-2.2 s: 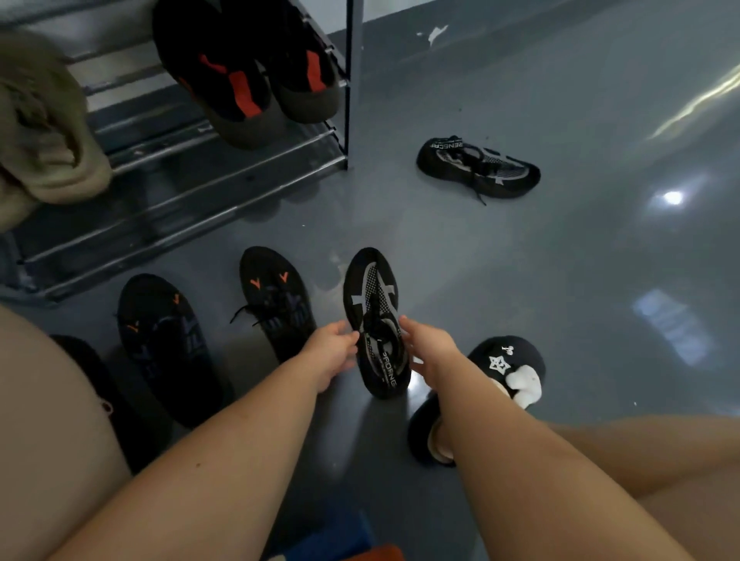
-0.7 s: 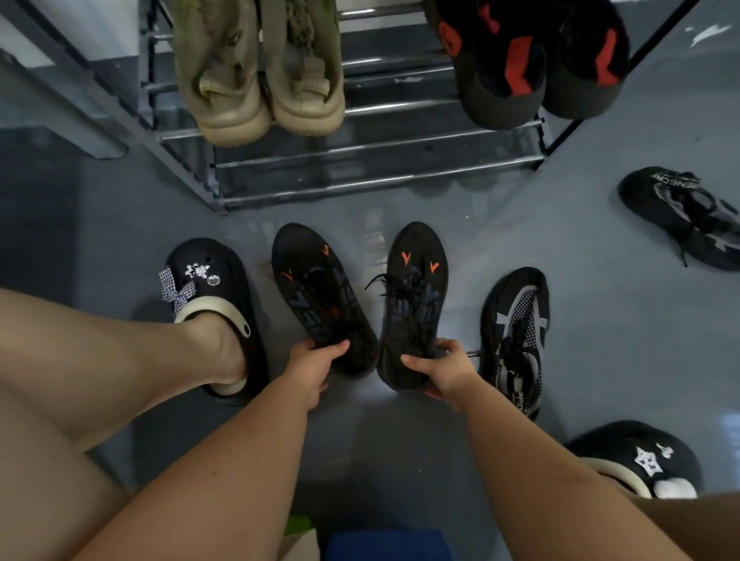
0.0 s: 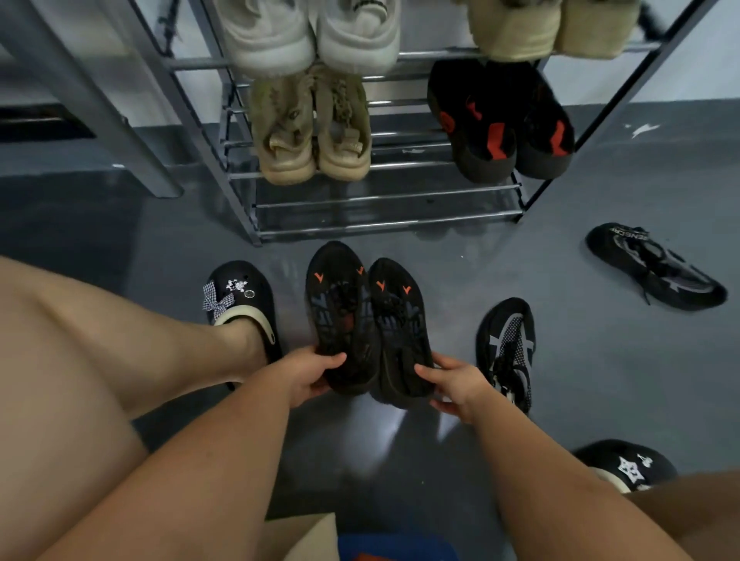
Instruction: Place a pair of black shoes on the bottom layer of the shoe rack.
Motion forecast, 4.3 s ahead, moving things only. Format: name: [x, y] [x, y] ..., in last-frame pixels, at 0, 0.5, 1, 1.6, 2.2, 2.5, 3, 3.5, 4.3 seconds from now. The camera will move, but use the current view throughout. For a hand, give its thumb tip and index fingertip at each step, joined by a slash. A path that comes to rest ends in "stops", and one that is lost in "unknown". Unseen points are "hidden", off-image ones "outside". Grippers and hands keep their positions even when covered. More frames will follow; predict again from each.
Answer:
black sneaker with orange marks: [342, 317] [326, 316] [333, 298] [311, 234] [300, 233] [299, 231] [293, 223] stops
black sneaker with orange marks: [400, 331] [393, 305] [395, 292] [365, 230] [341, 225] [341, 226] [339, 218] stops
left hand: [345, 357]/[344, 349] [332, 351]/[334, 347] [333, 334]/[338, 331] [304, 247]/[285, 240] [283, 231]/[279, 222] [282, 231]/[274, 227] [351, 261]/[342, 222] [546, 272]/[554, 218] [624, 246]/[628, 215]
right hand: [414, 369]/[418, 350] [407, 346]/[416, 325] [410, 333]/[416, 313] [373, 242]/[392, 236] [347, 219]/[355, 214] [347, 222]/[352, 220] [381, 274]/[394, 235] [579, 290]/[608, 234] [664, 276]/[686, 247]

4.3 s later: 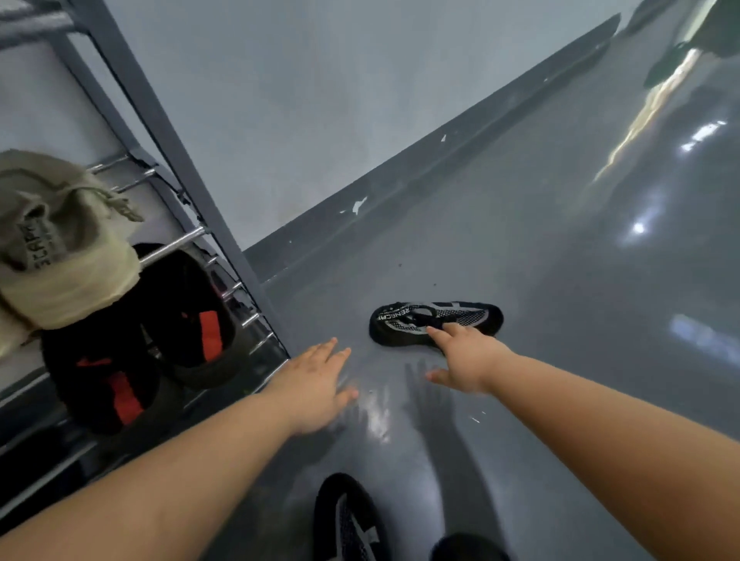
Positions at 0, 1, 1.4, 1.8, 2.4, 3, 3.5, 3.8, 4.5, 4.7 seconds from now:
black sneaker with grey mesh: [350, 526] [350, 526] [350, 526] [350, 526] [350, 526] [350, 526] [350, 526] [350, 526] outside outside
black sneaker with grey mesh: [436, 322] [446, 360] [455, 402] [391, 410] outside outside outside outside stops
left hand: [360, 384]/[351, 337] [400, 353]/[373, 341] [389, 375]/[390, 373] [265, 427]/[279, 405] outside outside outside outside outside outside
right hand: [422, 372]/[426, 321] [431, 335]/[443, 330] [436, 365]/[461, 380] [346, 394]/[367, 400] outside outside outside outside outside outside

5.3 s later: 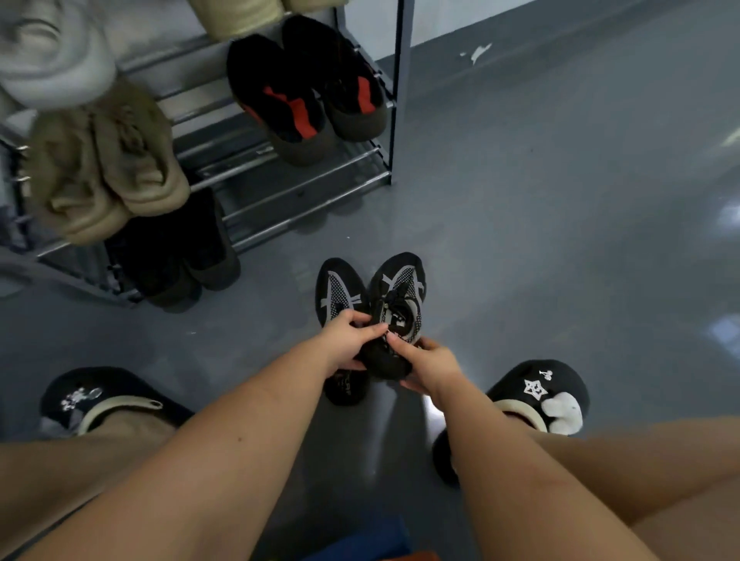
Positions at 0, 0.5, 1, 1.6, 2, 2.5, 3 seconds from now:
black sneaker with grey mesh: [394, 315] [290, 327] [290, 335] [292, 340] [289, 341] [294, 267] [289, 209]
black sneaker with grey mesh: [342, 318] [342, 318] [336, 323] [343, 328] [336, 330] [342, 248] [340, 201]
left hand: [388, 324]/[374, 318] [267, 354]/[255, 349] [270, 371]/[259, 360] [291, 377]/[279, 363] [274, 384]/[267, 367] [284, 304]/[274, 292] [280, 215]/[278, 219]
right hand: [386, 340]/[394, 341] [265, 366]/[289, 355] [295, 351]/[327, 322] [335, 375]/[360, 361] [339, 375]/[356, 360] [351, 284]/[367, 269] [343, 196]/[351, 192]

